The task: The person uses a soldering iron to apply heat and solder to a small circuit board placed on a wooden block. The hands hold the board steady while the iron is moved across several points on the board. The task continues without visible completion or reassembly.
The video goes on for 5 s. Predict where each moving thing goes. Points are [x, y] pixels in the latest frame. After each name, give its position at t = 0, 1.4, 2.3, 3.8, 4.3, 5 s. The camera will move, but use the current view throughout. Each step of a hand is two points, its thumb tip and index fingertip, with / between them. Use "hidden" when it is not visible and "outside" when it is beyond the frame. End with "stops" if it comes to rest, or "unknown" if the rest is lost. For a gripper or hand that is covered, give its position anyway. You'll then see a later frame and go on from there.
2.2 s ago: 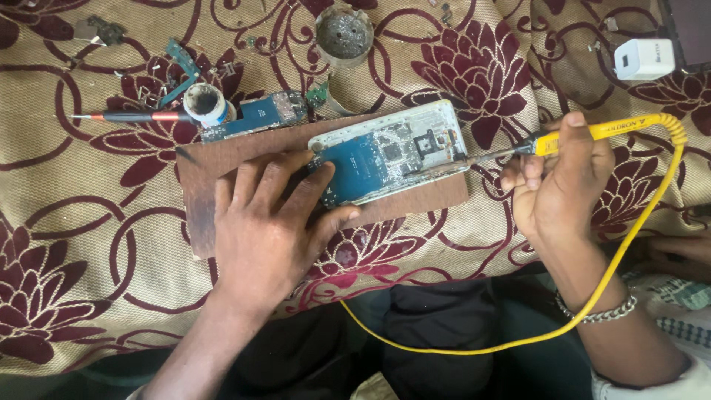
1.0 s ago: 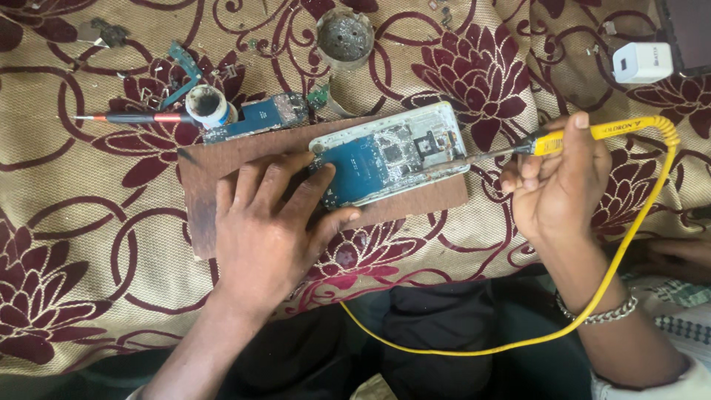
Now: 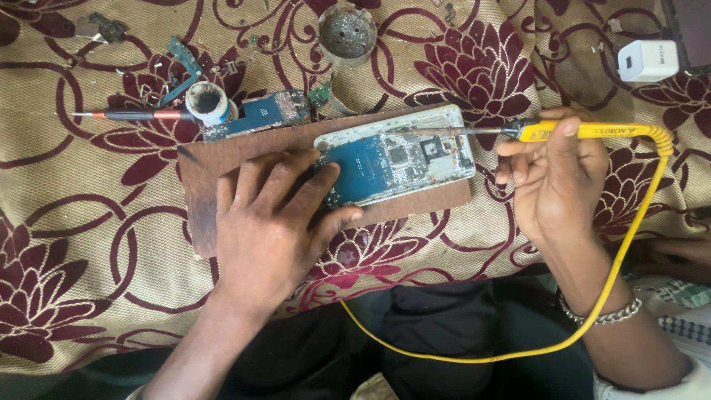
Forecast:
yellow soldering iron: [537, 131] [546, 144] [540, 143] stops
right hand: [578, 124]/[545, 122] [592, 125]/[552, 144] [583, 125]/[549, 134] [573, 119]/[550, 131] [572, 119]/[548, 132] [569, 123]/[550, 136]

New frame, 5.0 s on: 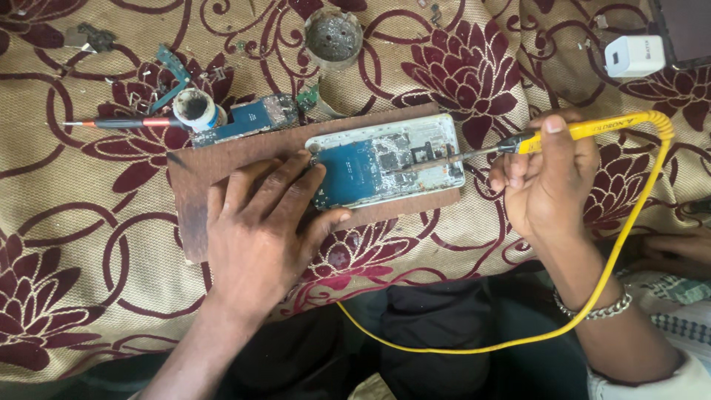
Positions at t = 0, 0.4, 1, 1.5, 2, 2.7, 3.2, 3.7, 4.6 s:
right hand: [559, 121]/[540, 134] [562, 123]/[540, 138] [552, 123]/[536, 137] [548, 123]/[533, 132] [554, 122]/[536, 130] [554, 122]/[532, 131] [559, 119]/[533, 128] [564, 120]/[533, 133] [600, 130]/[546, 144]

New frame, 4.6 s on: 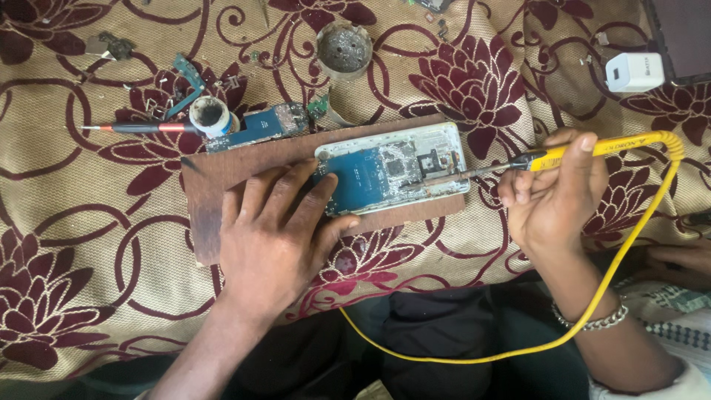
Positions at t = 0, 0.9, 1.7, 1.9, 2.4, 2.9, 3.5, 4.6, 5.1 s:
right hand: [603, 143]/[550, 156] [589, 140]/[551, 149] [590, 134]/[558, 145] [588, 132]/[561, 142] [576, 133]/[551, 142] [578, 132]/[550, 142] [573, 133]/[550, 140] [592, 132]/[555, 145] [584, 134]/[548, 148]

